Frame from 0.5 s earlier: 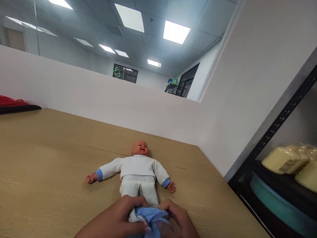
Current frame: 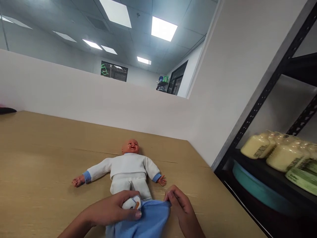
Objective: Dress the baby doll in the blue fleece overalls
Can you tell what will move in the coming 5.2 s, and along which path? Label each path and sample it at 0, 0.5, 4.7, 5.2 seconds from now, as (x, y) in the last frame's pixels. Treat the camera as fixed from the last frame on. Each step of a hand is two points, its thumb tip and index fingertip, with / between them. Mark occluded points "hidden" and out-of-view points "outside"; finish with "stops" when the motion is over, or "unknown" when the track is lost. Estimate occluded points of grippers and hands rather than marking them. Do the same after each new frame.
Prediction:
blue fleece overalls: (144, 219) (143, 221) (132, 192) (135, 188)
baby doll in white outfit: (128, 172) (128, 172) (127, 150) (127, 151)
left hand: (140, 217)/(141, 204) (143, 214)/(146, 202) (128, 196)/(135, 183) (127, 192)/(142, 179)
right hand: (167, 194)/(163, 206) (165, 209)/(159, 209) (127, 206)/(129, 189) (133, 197)/(136, 183)

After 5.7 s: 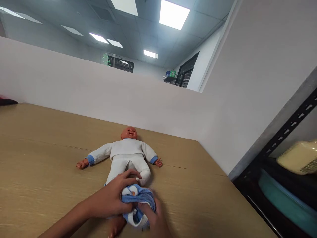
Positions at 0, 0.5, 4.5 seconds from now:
blue fleece overalls: (138, 203) (136, 204) (132, 182)
left hand: (128, 210)/(143, 193) (128, 211)/(146, 193) (119, 165)/(118, 171)
right hand: (139, 201)/(137, 192) (136, 207)/(139, 186) (150, 159)/(147, 164)

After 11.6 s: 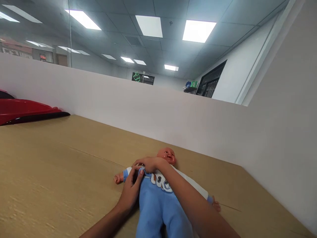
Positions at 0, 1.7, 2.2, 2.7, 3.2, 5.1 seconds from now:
blue fleece overalls: (159, 203) (156, 204) (153, 206) (153, 207) (154, 208) (158, 214)
baby doll in white outfit: (161, 186) (162, 187) (162, 188) (162, 188) (159, 188) (163, 194)
left hand: (144, 170)/(146, 171) (153, 158)/(149, 158) (142, 181)/(141, 178) (127, 176)/(133, 172) (126, 179)/(131, 174) (144, 178)/(142, 182)
right hand: (146, 171)/(134, 168) (149, 157)/(146, 167) (144, 161)/(147, 162) unknown

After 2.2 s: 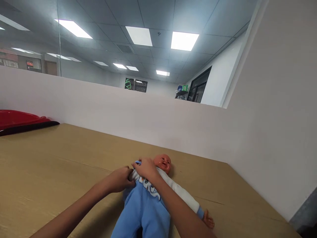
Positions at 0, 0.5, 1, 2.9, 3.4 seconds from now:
blue fleece overalls: (143, 208) (143, 208) (144, 209) (146, 214) (152, 219)
left hand: (131, 184)/(131, 181) (117, 180)/(124, 176) (116, 183)/(122, 178) (133, 181)/(132, 185) (175, 208)/(175, 203)

